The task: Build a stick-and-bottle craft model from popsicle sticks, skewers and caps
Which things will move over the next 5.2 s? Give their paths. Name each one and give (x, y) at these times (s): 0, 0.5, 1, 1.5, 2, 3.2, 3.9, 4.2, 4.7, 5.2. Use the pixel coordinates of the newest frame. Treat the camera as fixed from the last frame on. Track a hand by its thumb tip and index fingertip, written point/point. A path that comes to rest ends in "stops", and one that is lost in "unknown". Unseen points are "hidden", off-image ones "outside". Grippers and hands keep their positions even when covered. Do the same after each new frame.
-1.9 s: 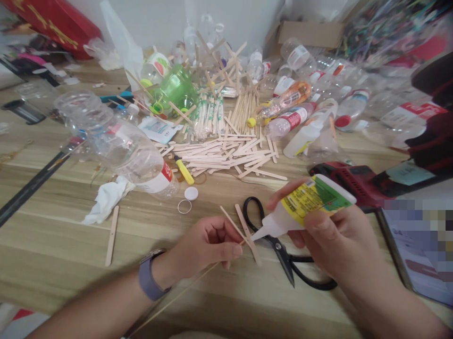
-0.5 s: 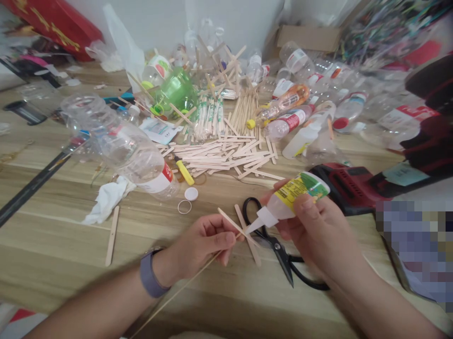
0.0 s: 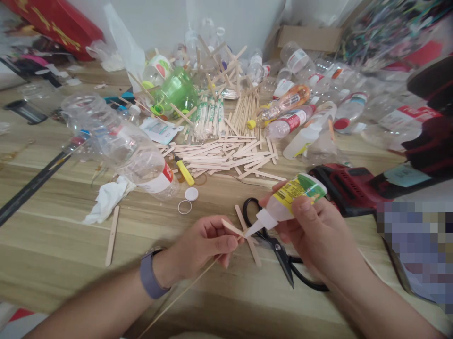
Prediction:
white glue bottle with yellow-green label: (290, 200) (290, 200) (290, 201) (297, 201) (296, 202) (306, 204) (296, 209) (309, 205) (303, 206) (300, 207)
long skewer with popsicle stick crosspiece: (212, 263) (213, 264) (213, 266) (213, 266) (211, 266) (208, 262) (209, 262) (210, 264) (210, 273) (209, 272)
right hand: (292, 194)/(272, 197) (293, 193)/(271, 197) (296, 197)/(272, 200) (296, 199)/(272, 199) (293, 199)/(269, 201) (307, 201)/(283, 195) (293, 206)/(273, 203) (307, 204)/(284, 197) (301, 207)/(281, 198) (295, 207)/(278, 200)

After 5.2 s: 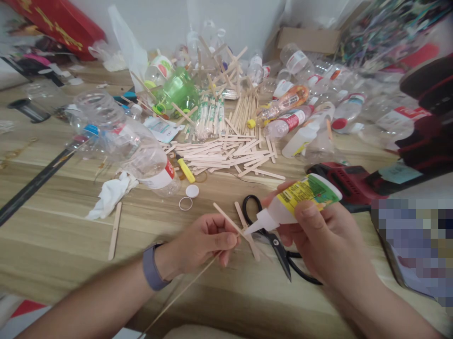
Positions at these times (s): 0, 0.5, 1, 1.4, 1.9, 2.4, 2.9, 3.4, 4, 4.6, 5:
white glue bottle with yellow-green label: (297, 201) (303, 201) (300, 201) (304, 201) (289, 199) (280, 191) (250, 171) (228, 169) stops
long skewer with popsicle stick crosspiece: (210, 263) (210, 261) (210, 260) (212, 259) (212, 257) (212, 263) (211, 274) (209, 276) (213, 280) (202, 275) (203, 278)
wooden popsicle stick with center hole: (248, 232) (248, 232) (248, 232) (248, 232) (248, 232) (248, 232) (248, 232) (248, 232) (244, 228) (258, 217) (261, 220)
left hand: (241, 238)/(233, 242) (244, 239)/(228, 243) (244, 237)/(231, 243) (240, 234)/(235, 242) (240, 232)/(236, 239) (239, 241)/(237, 244) (240, 252)/(241, 251) (242, 254)/(240, 252) (240, 262)/(234, 262) (246, 236)/(238, 247) (245, 235)/(241, 247)
right hand: (292, 200)/(277, 194) (300, 200)/(277, 196) (292, 200)/(274, 199) (297, 201)/(277, 197) (302, 183)/(272, 194) (278, 180)/(276, 163) (263, 146)/(233, 162) (236, 153)/(220, 174) (250, 234)/(253, 241) (256, 219)/(258, 229) (258, 225)/(249, 230)

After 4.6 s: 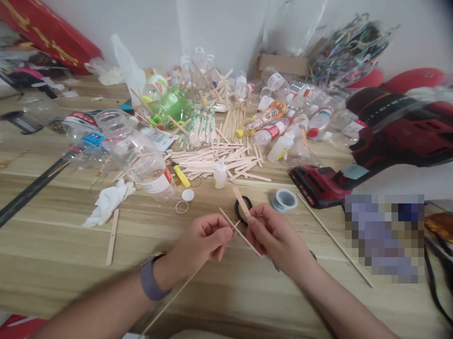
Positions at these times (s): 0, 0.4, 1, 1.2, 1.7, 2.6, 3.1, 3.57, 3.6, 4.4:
wooden popsicle stick with center hole: (247, 213) (250, 215) (242, 222) (241, 222) (242, 222) (241, 230) (241, 236) stops
left hand: (237, 229)/(231, 241) (237, 230)/(234, 242) (235, 230)/(236, 243) (234, 230)/(237, 244) (234, 230)/(237, 244) (237, 233)/(234, 247) (239, 235)/(234, 250) (238, 235)/(234, 251) (238, 237)/(234, 251) (240, 233)/(231, 252)
right hand: (246, 215)/(248, 225) (248, 221)/(241, 227) (243, 232)/(240, 242) (244, 232)/(241, 242) (245, 232)/(241, 240) (245, 237)/(238, 242) (249, 243)/(236, 241) (247, 247)/(236, 249) (247, 248)/(237, 253) (246, 250)/(234, 246)

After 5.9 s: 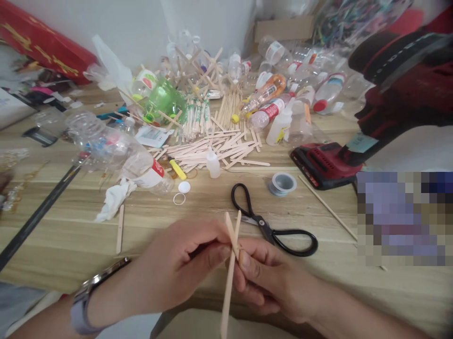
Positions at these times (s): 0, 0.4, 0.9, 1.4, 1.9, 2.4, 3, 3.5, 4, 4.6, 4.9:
long skewer with popsicle stick crosspiece: (225, 252) (221, 215) (214, 217) (214, 229) (213, 235) (214, 225) (157, 229) (178, 228) (194, 236) (175, 232) (192, 248)
wooden popsicle stick with center hole: (236, 249) (232, 220) (231, 220) (222, 234) (223, 239) (225, 224) (185, 198) (191, 176) (211, 187) (198, 176) (229, 226)
black scissors: (263, 224) (263, 224) (263, 224) (263, 224) (263, 224) (263, 224) (263, 223) (267, 220) (264, 197) (283, 196) (285, 187)
left hand: (226, 246)/(234, 269) (219, 217)/(224, 220) (217, 217)/(222, 223) (222, 228)/(218, 240) (226, 234)/(213, 245) (221, 224)/(215, 239) (187, 205)/(186, 218) (196, 182)/(199, 190) (213, 190)/(212, 195) (205, 183)/(200, 195) (231, 221)/(225, 237)
right hand: (237, 253)/(239, 284) (236, 217)/(228, 211) (227, 225)/(222, 210) (225, 230)/(216, 221) (229, 235)/(213, 233) (231, 230)/(217, 223) (289, 231)/(274, 230) (291, 241)/(287, 250) (262, 217)/(262, 236) (264, 211)/(262, 192) (254, 206)/(260, 191)

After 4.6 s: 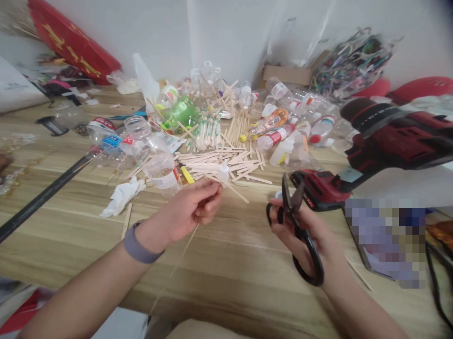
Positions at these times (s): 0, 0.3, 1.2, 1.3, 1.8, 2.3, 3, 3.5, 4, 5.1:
long skewer with popsicle stick crosspiece: (195, 230) (211, 247) (220, 243) (221, 244) (221, 244) (219, 245) (219, 245) (215, 257) (210, 254) (207, 256)
wooden popsicle stick with center hole: (220, 183) (245, 230) (246, 230) (247, 232) (249, 235) (247, 237) (248, 238) (245, 234) (235, 222) (239, 230)
black scissors: (290, 210) (294, 202) (273, 217) (272, 218) (267, 223) (266, 227) (268, 230) (289, 211) (255, 233) (251, 236)
left hand: (226, 190)/(220, 200) (249, 224)/(239, 240) (257, 231)/(244, 252) (257, 231)/(243, 252) (257, 231)/(240, 253) (256, 233)/(254, 251) (260, 233)/(238, 258) (249, 229)/(241, 247) (239, 219)/(238, 238) (241, 224)/(237, 243)
right hand: (273, 221)/(272, 204) (267, 215)/(272, 203) (255, 234)/(254, 216) (254, 234)/(253, 216) (251, 238)/(249, 223) (249, 241)/(247, 224) (250, 241)/(249, 226) (270, 216)/(269, 211) (253, 246)/(244, 239) (251, 255)/(241, 242)

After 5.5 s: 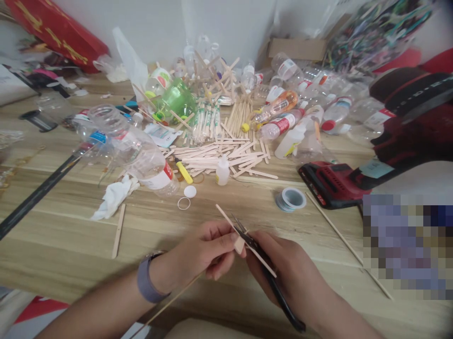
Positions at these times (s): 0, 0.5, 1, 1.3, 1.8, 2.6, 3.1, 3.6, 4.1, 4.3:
black scissors: (251, 243) (251, 244) (250, 243) (250, 244) (250, 244) (252, 246) (253, 246) (256, 249) (266, 232) (271, 229)
right hand: (253, 254)/(247, 258) (246, 254)/(245, 256) (246, 255)/(246, 254) (245, 257)/(247, 257) (249, 254)/(250, 260) (246, 256)/(250, 256) (242, 265)/(252, 241) (246, 260)/(246, 226) (251, 248)/(256, 209) (253, 247)/(256, 211)

